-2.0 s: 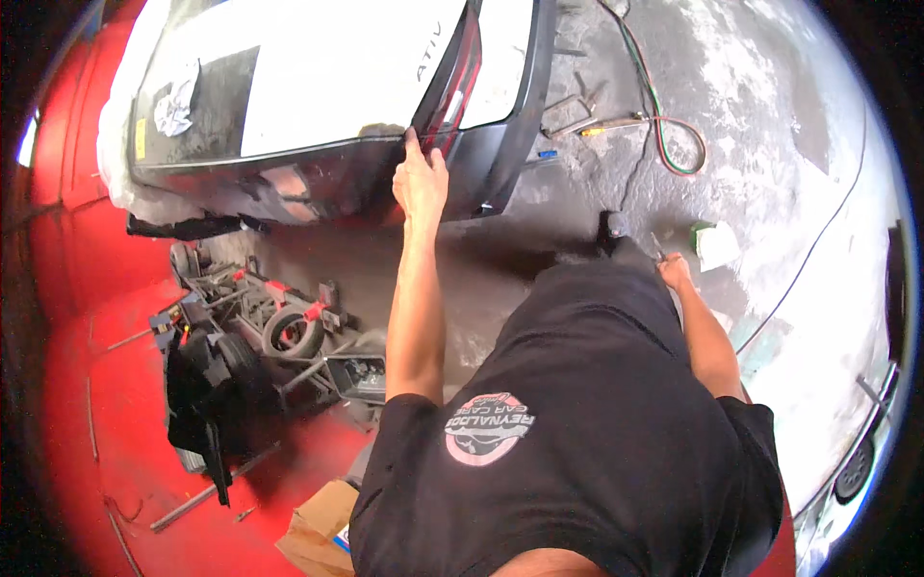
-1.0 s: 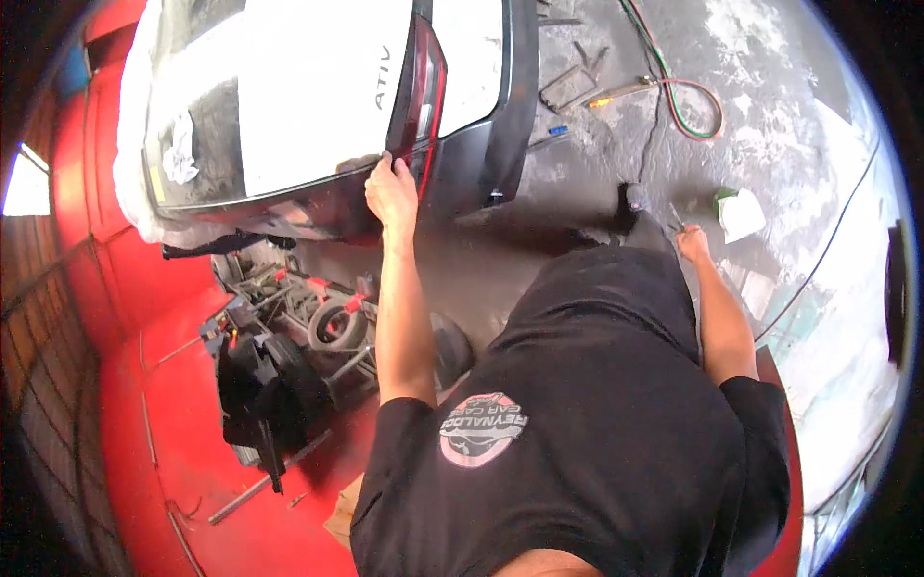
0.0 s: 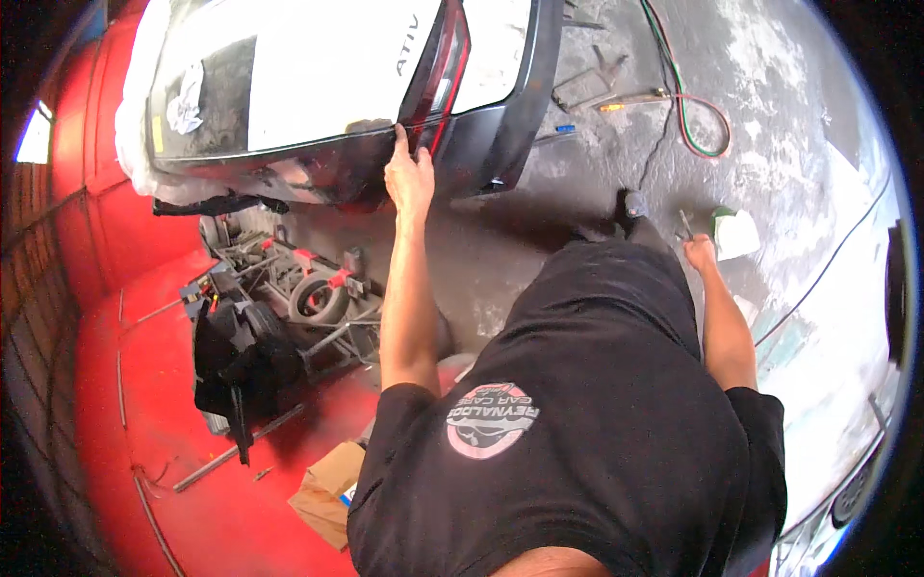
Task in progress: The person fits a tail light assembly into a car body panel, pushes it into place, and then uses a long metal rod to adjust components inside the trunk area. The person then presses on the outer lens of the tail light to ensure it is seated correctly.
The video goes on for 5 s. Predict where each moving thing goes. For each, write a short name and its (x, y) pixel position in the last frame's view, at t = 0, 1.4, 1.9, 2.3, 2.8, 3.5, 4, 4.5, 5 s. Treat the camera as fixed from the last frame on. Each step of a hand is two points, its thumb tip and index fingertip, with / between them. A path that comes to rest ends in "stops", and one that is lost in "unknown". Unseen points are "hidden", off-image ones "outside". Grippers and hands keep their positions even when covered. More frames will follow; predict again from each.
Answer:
metal T-handle wrench: (686, 229) (685, 235) (708, 208) (721, 143) (689, 121) outside outside outside outside
left hand: (423, 150)/(397, 130) (436, 166)/(410, 146) (452, 124)/(420, 132) (418, 118)/(419, 125) (516, 94)/(478, 93) outside outside outside outside
right hand: (686, 239)/(690, 246) (679, 247)/(684, 255) (707, 214)/(714, 224) (723, 151)/(728, 160) (696, 125)/(695, 130) outside unknown

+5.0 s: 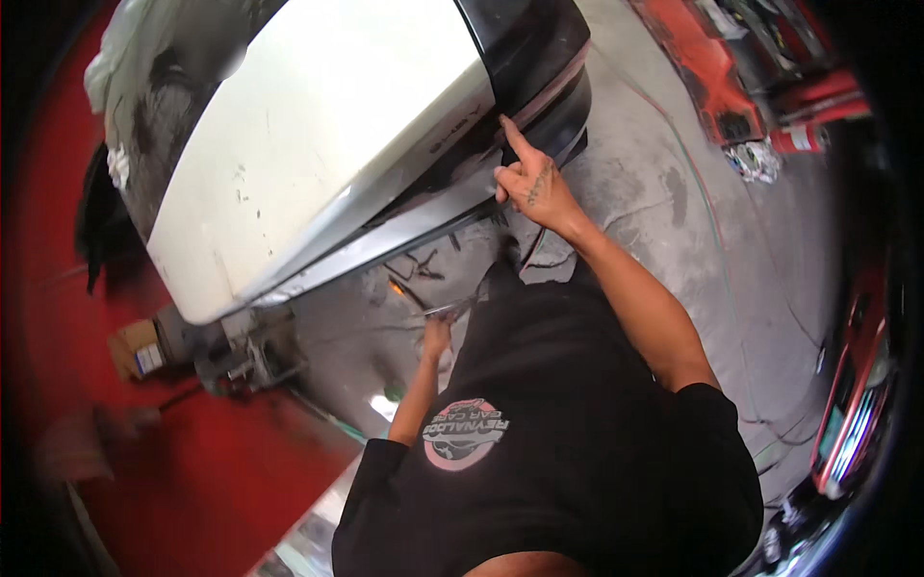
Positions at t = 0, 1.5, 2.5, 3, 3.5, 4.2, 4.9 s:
metal T-handle wrench: (440, 313) (589, 342) (660, 306) (664, 315) (651, 327) (523, 409) (453, 432)
left hand: (451, 316)/(453, 317) (590, 324)/(591, 321) (656, 292)/(656, 290) (658, 302)/(657, 298) (646, 316)/(648, 312) (515, 401)/(518, 395) (450, 422)/(453, 421)
right hand: (505, 173)/(509, 128) (496, 29)/(466, 31) (520, 89)/(489, 93) (531, 107)/(502, 117) (535, 156)/(502, 144) (507, 238)/(502, 234) (318, 328)/(314, 326)

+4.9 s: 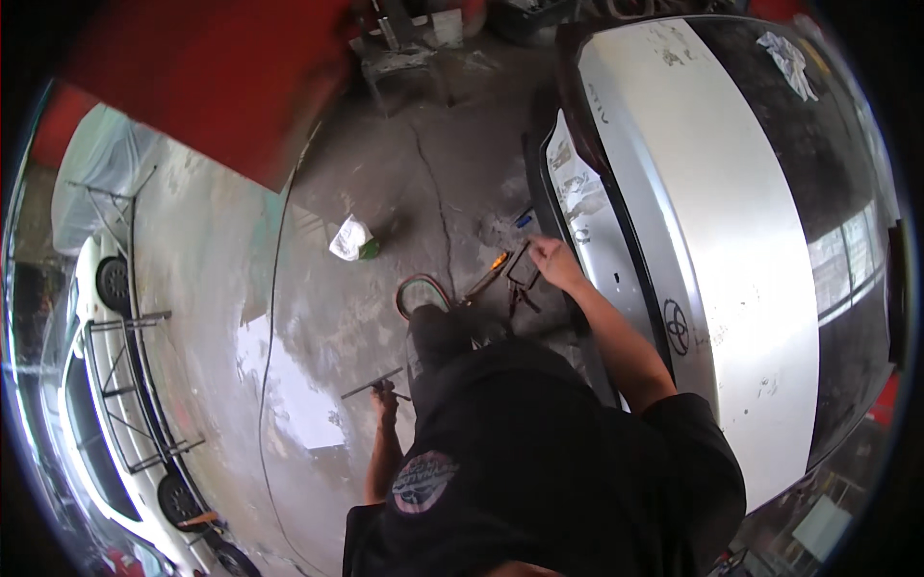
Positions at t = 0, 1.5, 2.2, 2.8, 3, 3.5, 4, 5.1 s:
metal T-handle wrench: (375, 384) (479, 77) (510, 95) (494, 85) (494, 82) (471, 123) (460, 158) (447, 120)
left hand: (387, 380)/(389, 382) (468, 87)/(473, 91) (554, 47)/(565, 49) (565, 57)/(561, 50) (567, 56)/(563, 50) (579, 33)/(579, 45) (596, 36)/(608, 58) (567, 54)/(563, 66)
right hand: (534, 254)/(532, 241) (473, 63)/(474, 76) (502, 85)/(496, 97) (490, 75)/(484, 86) (489, 74)/(485, 86) (470, 111)/(466, 123) (458, 148)/(452, 159) (441, 111)/(439, 119)

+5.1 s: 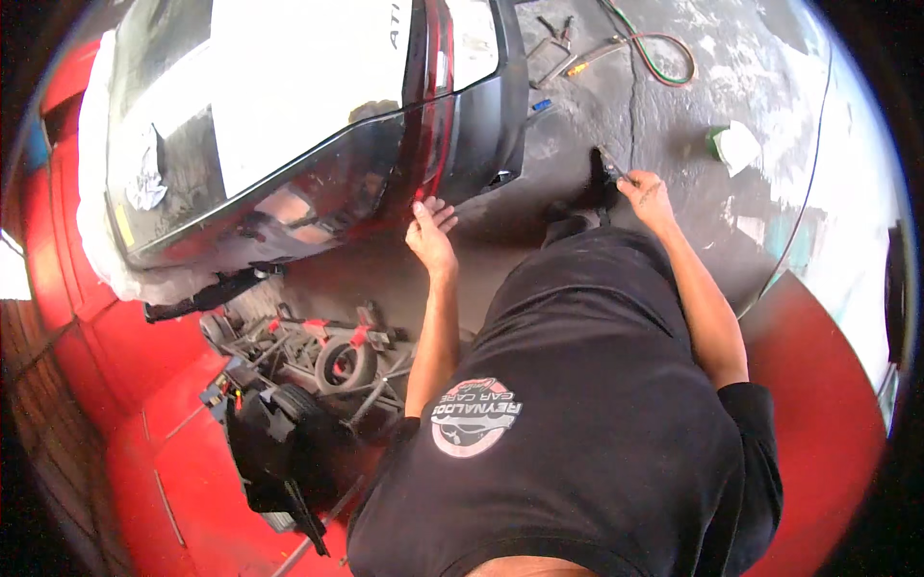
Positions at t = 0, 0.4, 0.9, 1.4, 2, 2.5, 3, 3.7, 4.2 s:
metal T-handle wrench: (618, 172) (612, 191) (635, 192) (638, 199) (644, 205) (653, 220) hidden hidden (649, 229)
left hand: (419, 205)/(433, 199) (454, 174)/(454, 166) (366, 125)/(350, 104) (362, 123)/(334, 102) (385, 123)/(338, 100) (406, 132)/(393, 102) (490, 110)/(449, 68) (485, 131)/(450, 89) (483, 135)/(455, 92)
right hand: (622, 183)/(626, 181) (615, 205)/(620, 207) (636, 205)/(640, 205) (638, 211)/(643, 207) (647, 217)/(652, 214) (655, 226)/(661, 224) (667, 239)/(671, 234) (667, 244)/(671, 243) (654, 248)/(657, 251)

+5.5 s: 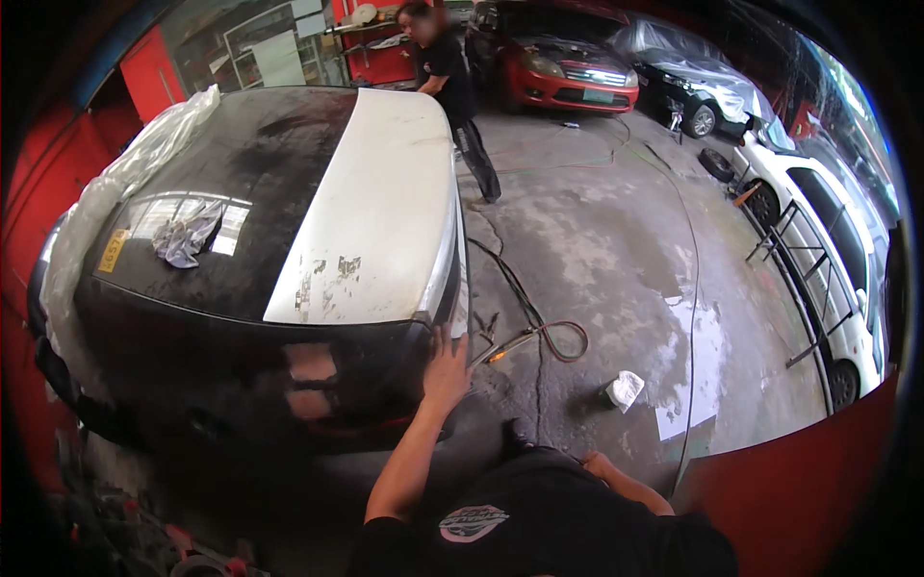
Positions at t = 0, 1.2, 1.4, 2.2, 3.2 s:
metal T-handle wrench: hidden hidden hidden (560, 416) (498, 448)
left hand: (471, 368)/(464, 335) (461, 362)/(459, 331) (466, 365)/(462, 334) (486, 379)/(469, 349) (501, 471)/(488, 461)
right hand: (576, 470)/(581, 467) (575, 468)/(575, 468) (583, 464)/(584, 462) (568, 419)/(568, 416) (519, 442)/(513, 442)

